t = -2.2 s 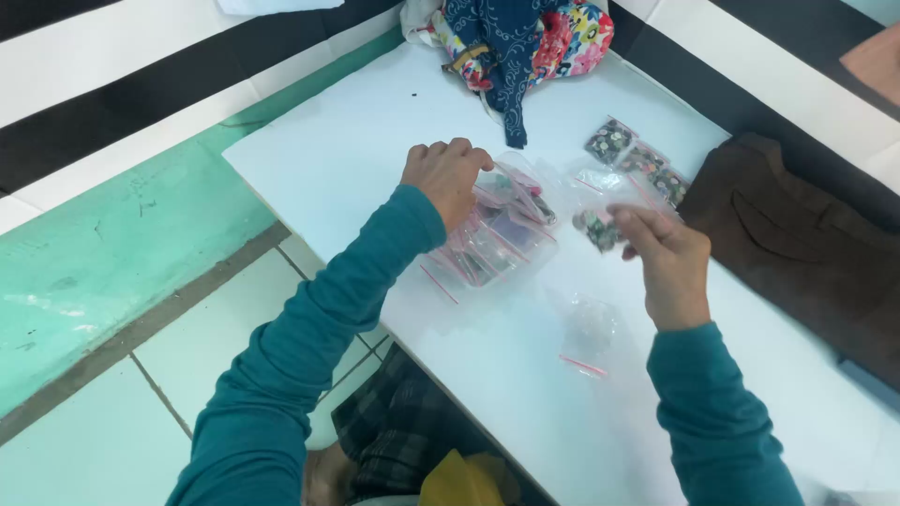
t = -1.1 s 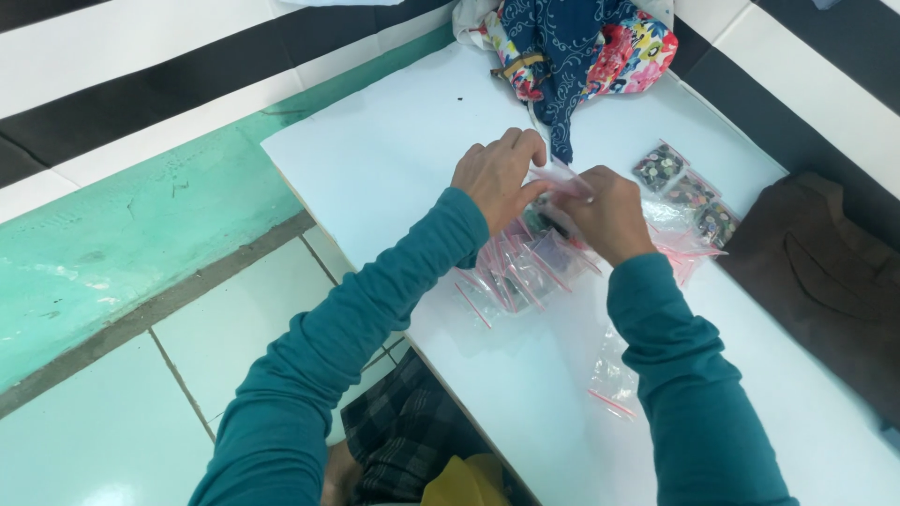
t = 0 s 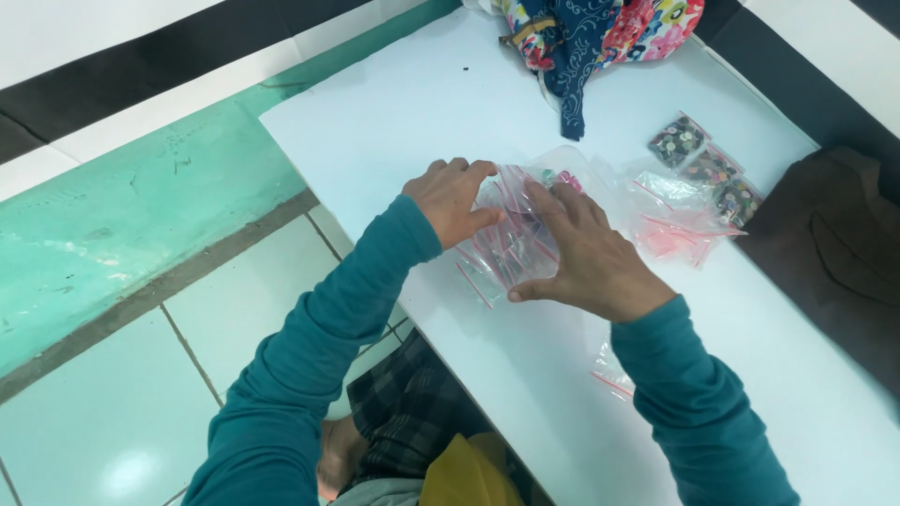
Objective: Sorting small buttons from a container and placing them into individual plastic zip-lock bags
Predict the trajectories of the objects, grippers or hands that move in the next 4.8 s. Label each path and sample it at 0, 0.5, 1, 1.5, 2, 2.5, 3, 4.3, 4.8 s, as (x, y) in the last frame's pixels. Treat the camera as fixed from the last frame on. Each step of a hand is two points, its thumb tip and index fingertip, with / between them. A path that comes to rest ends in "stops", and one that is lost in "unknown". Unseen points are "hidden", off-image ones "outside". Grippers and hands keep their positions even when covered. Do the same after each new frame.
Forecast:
bunch of filled zip bags: (509, 239) (531, 225) (510, 235) (508, 249) (509, 256) (507, 263) (517, 266) (463, 224) (463, 224)
left hand: (501, 212)/(493, 172) (485, 213)/(497, 176) (482, 195)/(500, 167) (479, 239)/(520, 210) (522, 211)/(523, 212) (538, 237)/(541, 223) (590, 240)/(575, 214) outside outside
right hand: (508, 294)/(529, 184) (575, 200)/(577, 188) (552, 220)/(547, 201) (507, 284)/(516, 209) (562, 234)/(544, 197) (557, 234)/(535, 196) (682, 276)/(678, 225) outside outside

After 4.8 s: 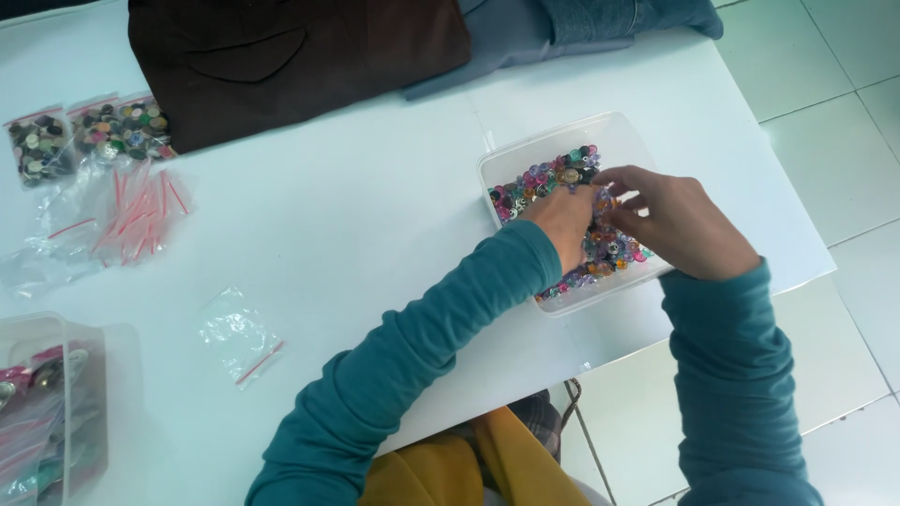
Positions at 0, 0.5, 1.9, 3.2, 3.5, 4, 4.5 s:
orange button: hidden hidden hidden (432, 237) (360, 250) stops
orange button: hidden hidden hidden (478, 234) (388, 251) (373, 240) (378, 246)
left hand: (584, 250)/(581, 203) (553, 230)/(548, 197) (551, 198)/(555, 204) (431, 249)/(422, 231) (362, 260)/(353, 247) (358, 260)/(347, 240) (333, 242)/(336, 231)
right hand: (606, 215)/(594, 174) (599, 236)/(574, 183) (582, 189)/(573, 177) (474, 246)/(452, 217) (386, 257)/(355, 232) (374, 249)/(347, 226) (382, 260)/(359, 248)

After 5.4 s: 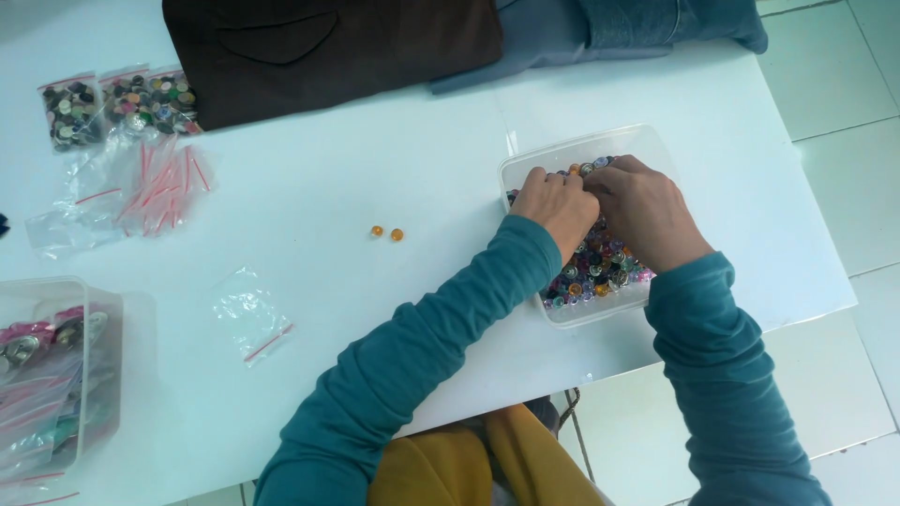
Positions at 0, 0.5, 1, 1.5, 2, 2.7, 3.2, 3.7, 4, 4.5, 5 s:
orange button: hidden hidden hidden (566, 201) (401, 265) (394, 258) stops
left hand: (571, 214)/(566, 228) (579, 207)/(570, 228) (589, 205)/(581, 217) (526, 264)/(521, 238) (379, 269)/(371, 261) (386, 265)/(375, 249) (430, 281)/(418, 256) (584, 230)/(576, 227) (587, 213)/(584, 215) (589, 214)/(582, 222) (604, 216)/(598, 219)
right hand: (597, 193)/(587, 180) (601, 185)/(599, 174) (607, 171)/(610, 162) (564, 213)/(572, 194) (400, 271)/(396, 259) (392, 265)/(388, 252) (441, 296)/(434, 280) (602, 254)/(595, 235) (600, 255)/(597, 235) (626, 225)/(624, 215) (630, 221)/(638, 208)

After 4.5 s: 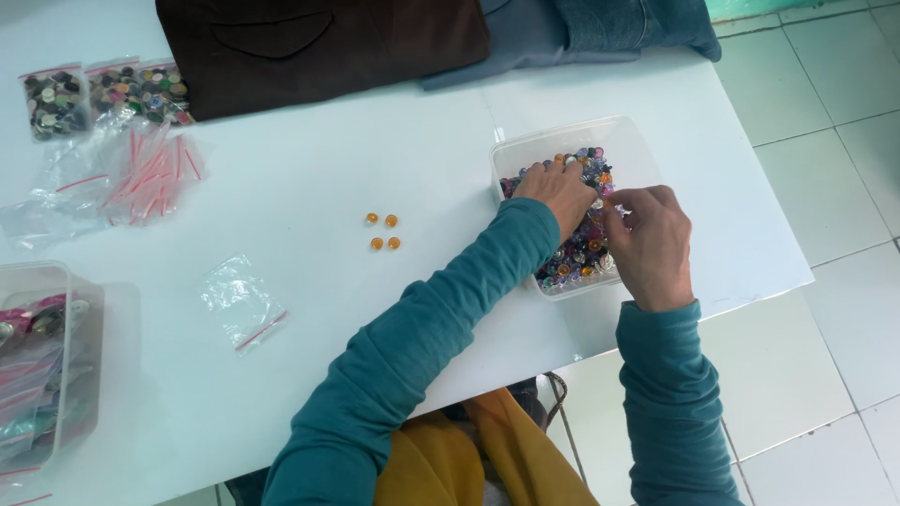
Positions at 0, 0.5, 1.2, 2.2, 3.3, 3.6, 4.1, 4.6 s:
orange button: (607, 202) (617, 202) (402, 264) hidden (395, 266) stops
orange button: hidden hidden hidden hidden hidden hidden (453, 255) (371, 295)
orange button: hidden hidden hidden hidden hidden hidden (528, 243) (403, 288)
left hand: (576, 202)/(571, 209) (591, 203)/(586, 205) (378, 281)/(370, 265) (412, 265)/(408, 249) (559, 234)/(559, 234) (557, 230)/(558, 231) (457, 258)/(443, 249) (377, 302)/(367, 289)
right hand: (612, 208)/(610, 200) (617, 200)/(624, 189) (407, 269)/(399, 257) (433, 294)/(424, 283) (597, 250)/(593, 242) (598, 244)/(595, 238) (522, 248)/(525, 234) (395, 292)/(393, 284)

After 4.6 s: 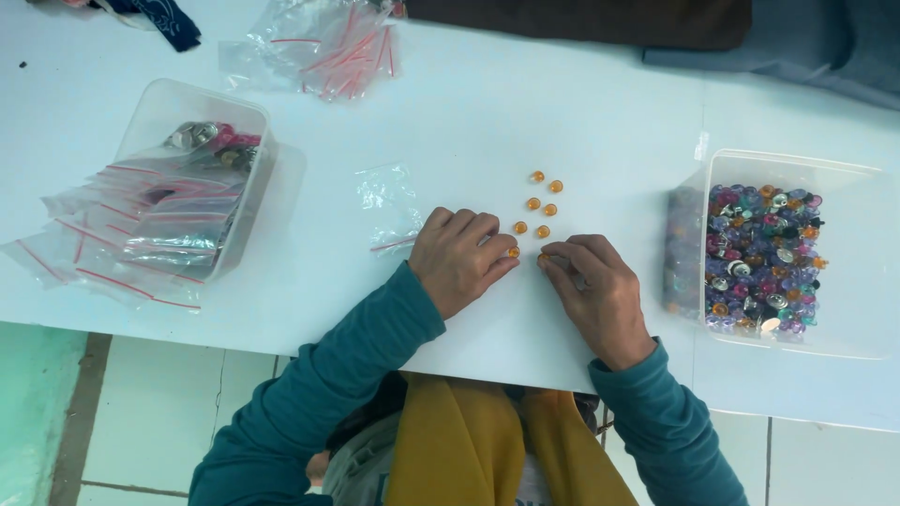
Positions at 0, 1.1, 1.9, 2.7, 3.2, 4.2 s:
left hand: (515, 262)/(510, 245) (703, 265)/(707, 271) (719, 258)/(710, 270) (743, 271)/(739, 255) (511, 290)/(508, 274) (336, 273)/(338, 263)
right hand: (544, 261)/(545, 251) (746, 308)/(744, 301) (737, 291)/(740, 269) (764, 272)/(766, 261) (560, 297)/(564, 285) (408, 256)/(403, 234)

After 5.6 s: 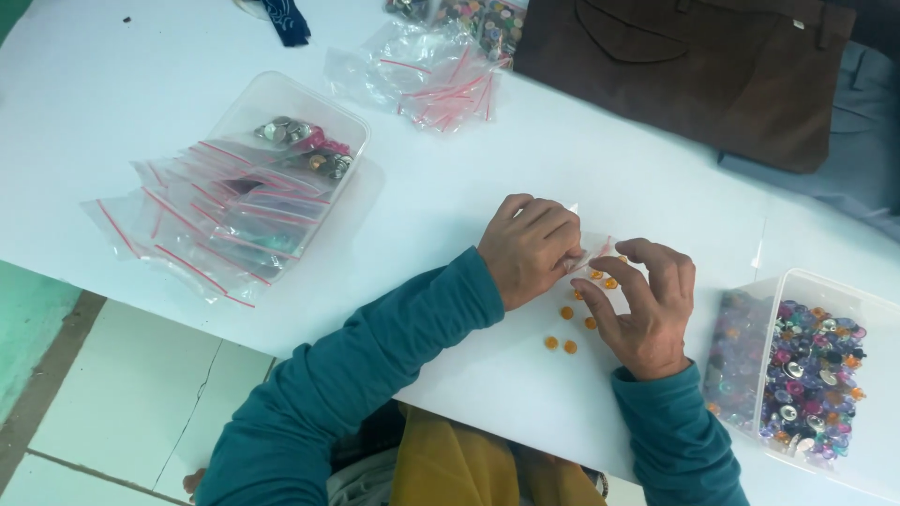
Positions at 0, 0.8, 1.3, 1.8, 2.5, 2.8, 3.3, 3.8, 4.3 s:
small clear zip bag with red seal: (588, 250) (583, 266) (577, 257) (572, 254) stops
orange button: (607, 251) (607, 251) (607, 251) (612, 251) (575, 259) hidden hidden hidden hidden
orange button: (610, 282) (610, 282) (610, 282) (610, 282) (610, 282) (610, 282) (613, 271) (617, 258) hidden
left hand: (579, 254)/(566, 254) (601, 303)/(616, 238) (594, 299)/(611, 237) (586, 296)/(600, 233) (584, 296)/(599, 234) stops
right hand: (578, 276)/(598, 260) (597, 289)/(598, 290) (647, 283)/(642, 272) (614, 260)/(621, 242) (603, 271)/(608, 252) (633, 260)/(638, 244) (594, 279)/(600, 262) (616, 266)/(622, 249) (618, 290)/(624, 268)

